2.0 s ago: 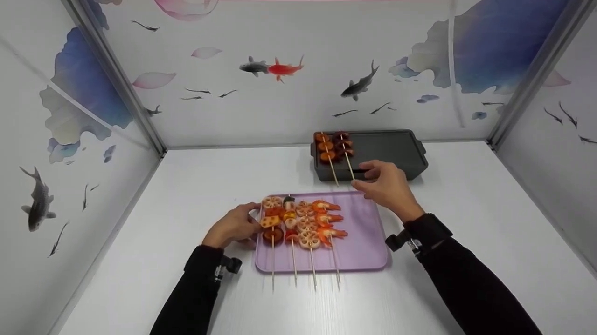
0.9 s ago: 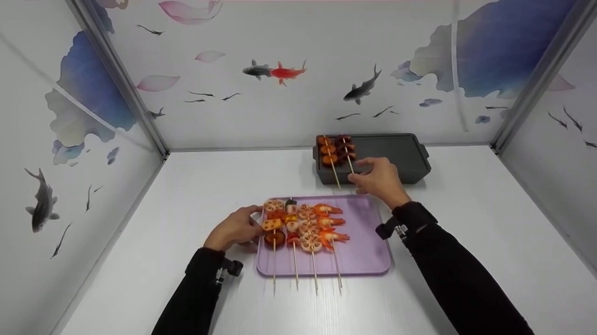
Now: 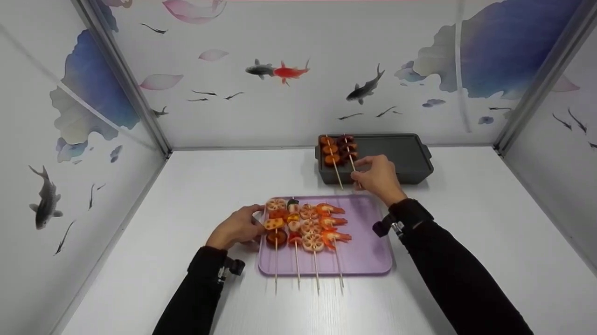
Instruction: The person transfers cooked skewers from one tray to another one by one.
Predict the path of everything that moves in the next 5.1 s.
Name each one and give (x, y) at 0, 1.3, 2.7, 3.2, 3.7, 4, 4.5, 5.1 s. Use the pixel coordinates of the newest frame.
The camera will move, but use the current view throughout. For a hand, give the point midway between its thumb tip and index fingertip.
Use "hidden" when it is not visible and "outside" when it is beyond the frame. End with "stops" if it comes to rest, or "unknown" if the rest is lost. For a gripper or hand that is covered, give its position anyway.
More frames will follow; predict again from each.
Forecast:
dark octopus tentacle skewer: (349, 149) (353, 153) (353, 155) (352, 163) (354, 172) (356, 180) (357, 189) (360, 200)
right hand: (356, 172) (360, 181) (361, 193) (361, 205) (363, 217) (365, 225) (368, 234) (370, 244)

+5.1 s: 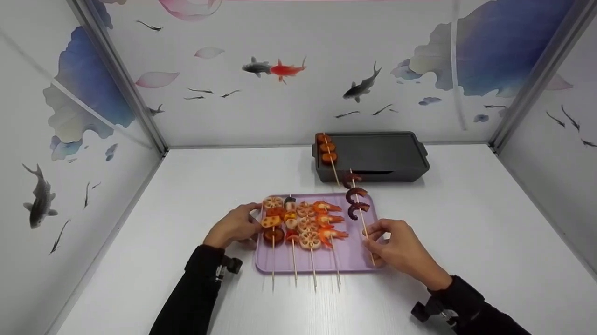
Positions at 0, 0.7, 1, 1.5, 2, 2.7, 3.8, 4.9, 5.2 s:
dark octopus tentacle skewer: (356, 197) (356, 208) (355, 212) (350, 217) (347, 221) stops
right hand: (367, 242) (368, 253) (368, 256) (364, 261) (359, 265) (356, 264) (364, 244) (358, 189) (355, 182)

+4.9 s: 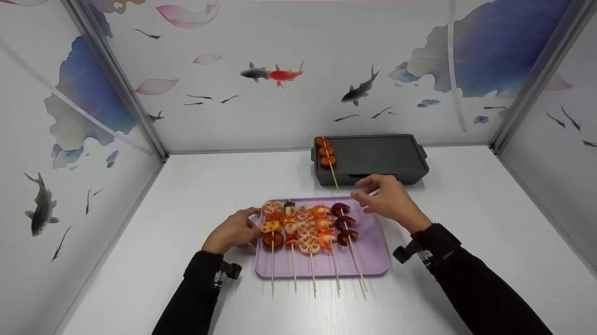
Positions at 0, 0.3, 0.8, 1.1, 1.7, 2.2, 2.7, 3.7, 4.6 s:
right hand: (357, 193) (354, 186) (347, 177) (342, 174) (336, 173) (337, 173) (337, 175) stops

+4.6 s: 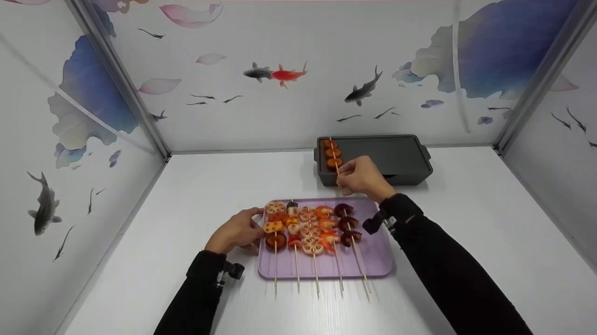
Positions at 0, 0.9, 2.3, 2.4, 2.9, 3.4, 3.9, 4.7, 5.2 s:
skewer of three orange-brown round slices: (334, 154) (340, 153) (348, 157) (349, 158) (351, 167) (355, 175) (359, 180) (363, 189) (366, 195)
right hand: (343, 178) (349, 181) (358, 192) (359, 193) (363, 203) (368, 212) (372, 218) (378, 230) (380, 236)

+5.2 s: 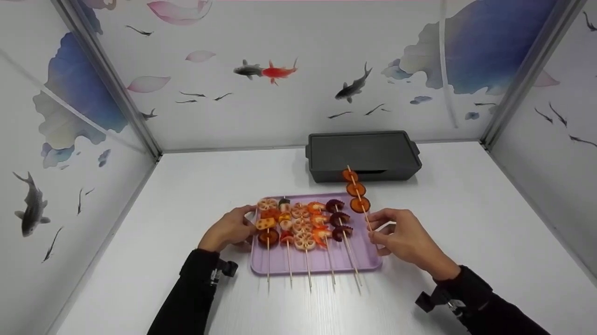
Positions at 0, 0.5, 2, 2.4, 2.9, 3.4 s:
skewer of three orange-brown round slices: (356, 190) (358, 197) (359, 213) (360, 216) stops
right hand: (371, 230) (373, 237) (374, 251) (375, 253) stops

